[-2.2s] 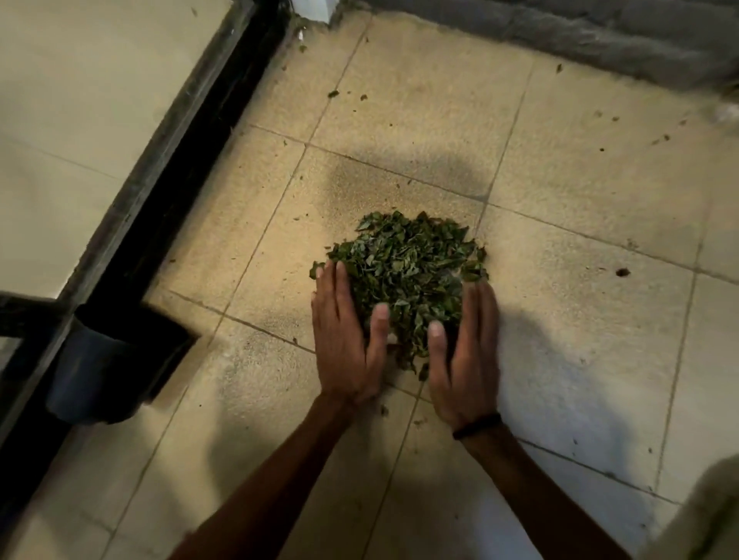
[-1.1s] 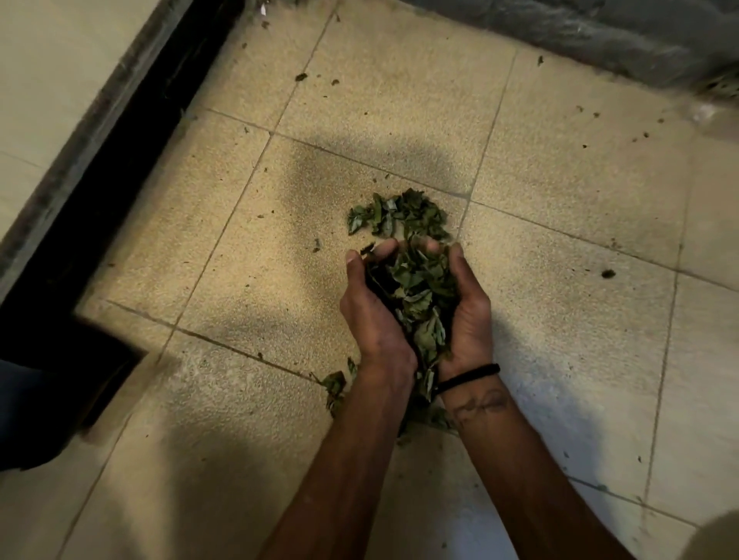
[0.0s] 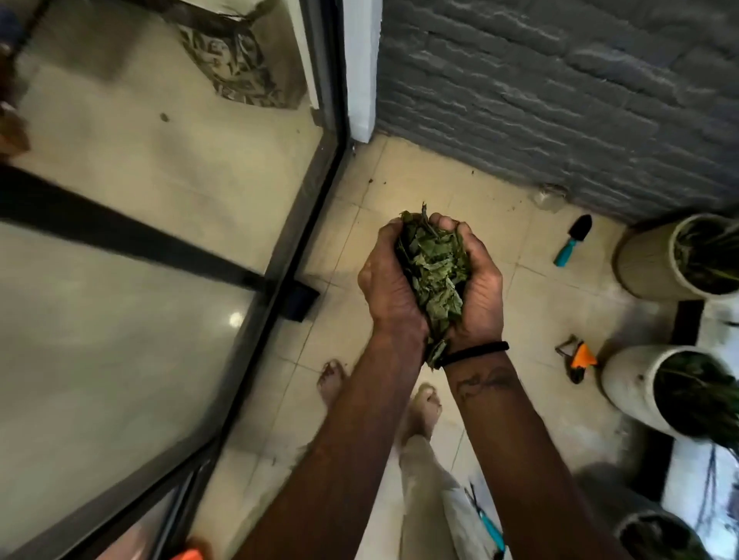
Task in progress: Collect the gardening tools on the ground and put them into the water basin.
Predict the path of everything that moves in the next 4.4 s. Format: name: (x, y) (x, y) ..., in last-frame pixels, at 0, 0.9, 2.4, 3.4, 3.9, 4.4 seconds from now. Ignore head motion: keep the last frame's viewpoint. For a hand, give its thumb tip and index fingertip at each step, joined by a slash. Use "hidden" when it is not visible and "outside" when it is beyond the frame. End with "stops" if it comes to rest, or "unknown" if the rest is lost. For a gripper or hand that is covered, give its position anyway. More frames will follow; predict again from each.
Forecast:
large bunch of green leaves: (434, 271) outside outside outside outside hidden
left hand: (413, 222)/(426, 219) outside outside outside outside outside
right hand: (446, 229)/(437, 228) outside outside outside outside outside

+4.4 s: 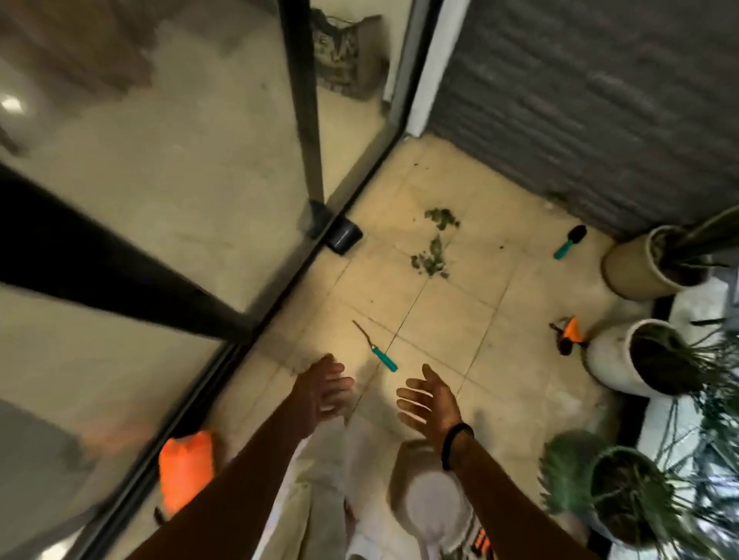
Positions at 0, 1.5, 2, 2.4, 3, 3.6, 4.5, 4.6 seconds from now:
small bunch of green leaves: (434, 245) (437, 228) (432, 249) (425, 250) (416, 250) (435, 224) stops
left hand: (336, 358)/(350, 370) (435, 245)/(416, 244) (428, 242)/(416, 239) (417, 244)/(405, 240) (402, 251)/(401, 248) (431, 246)/(414, 239) (409, 234)/(415, 237) (429, 235)/(419, 240)
right hand: (418, 367)/(405, 386) (437, 226)/(425, 216) (442, 278)/(422, 249) (419, 262)/(412, 246) (412, 256)/(415, 253) (423, 214)/(426, 218) stops

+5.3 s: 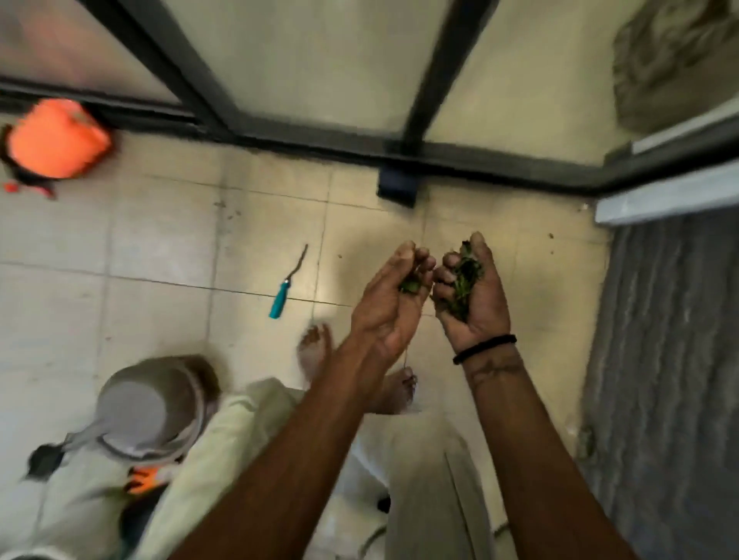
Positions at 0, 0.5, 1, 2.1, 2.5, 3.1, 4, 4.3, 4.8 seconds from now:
small bunch of green leaves: (462, 281) (105, 201) outside outside outside outside outside outside hidden

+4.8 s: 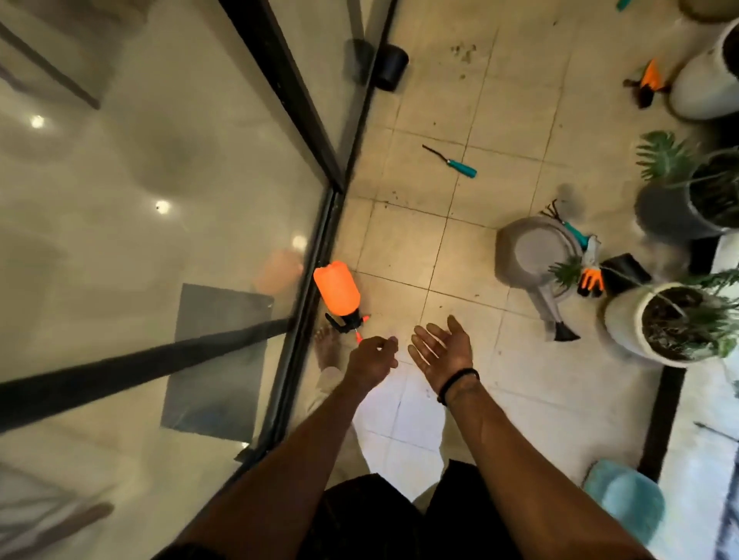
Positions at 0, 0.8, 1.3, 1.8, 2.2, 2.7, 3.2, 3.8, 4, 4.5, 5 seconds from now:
orange pump spray bottle: (338, 292) (342, 292) (346, 306) (411, 336) (490, 430) (509, 553) (499, 548) (494, 540) stops
left hand: (396, 337)/(395, 359) (336, 271)/(325, 258) (352, 278)/(335, 273) (420, 309)/(402, 297) (534, 448)/(526, 427) outside outside outside/(565, 551) (597, 505)/(581, 490) (576, 255)/(567, 253) (578, 238)/(575, 228)
right hand: (445, 317)/(424, 327) (342, 321)/(338, 324) (354, 341)/(358, 346) (422, 395)/(429, 392) (497, 487)/(498, 495) outside outside (529, 552)/(525, 551) (559, 516)/(555, 513) (577, 305)/(571, 301) (583, 265)/(577, 261)

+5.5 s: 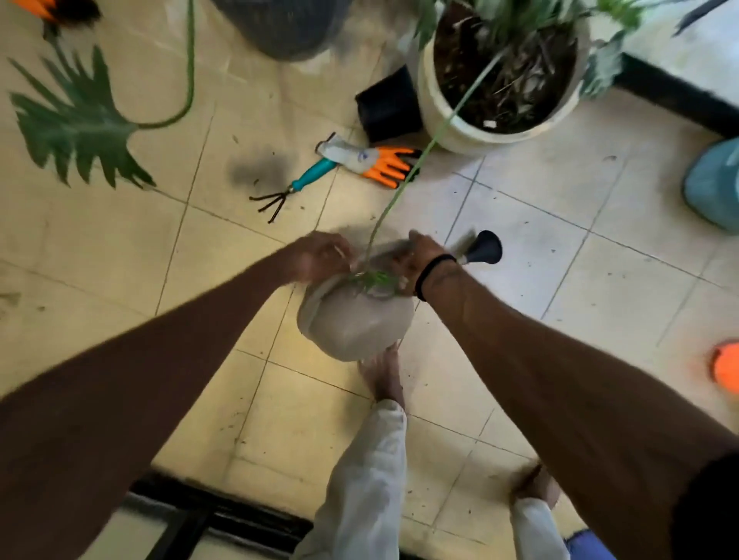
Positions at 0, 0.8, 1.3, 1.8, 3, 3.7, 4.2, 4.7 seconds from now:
grey watering can: (358, 307) (600, 430) (715, 506) (701, 471) hidden hidden hidden hidden
left hand: (345, 277)/(349, 264) (641, 458)/(631, 436) outside outside (417, 421)/(415, 411) (164, 387)/(190, 382) (166, 360)/(170, 358) (173, 363)/(182, 363)
right hand: (413, 234)/(407, 247) (646, 492)/(644, 501) outside outside (502, 432)/(502, 437) (233, 349)/(223, 343) (143, 333)/(159, 331) (197, 341)/(198, 326)

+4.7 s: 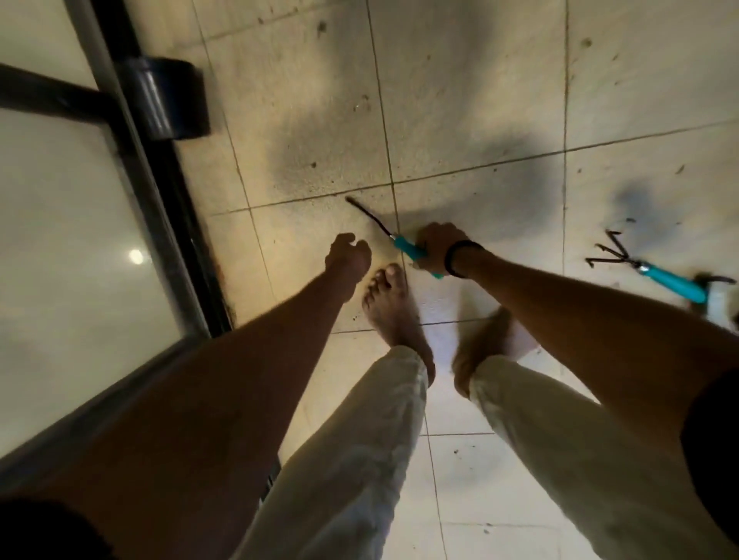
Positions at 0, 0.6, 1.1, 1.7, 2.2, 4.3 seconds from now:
teal-handled hand weeder: (397, 240) (707, 405) outside outside outside hidden
teal-handled three-prong hand rake: (652, 272) (652, 272) (652, 272) (652, 272) hidden (629, 280)
left hand: (362, 242)/(353, 238) (673, 276)/(726, 317) outside outside outside (598, 290)/(575, 278)
right hand: (414, 264)/(421, 246) (711, 481)/(693, 421) outside outside outside (622, 313)/(626, 295)

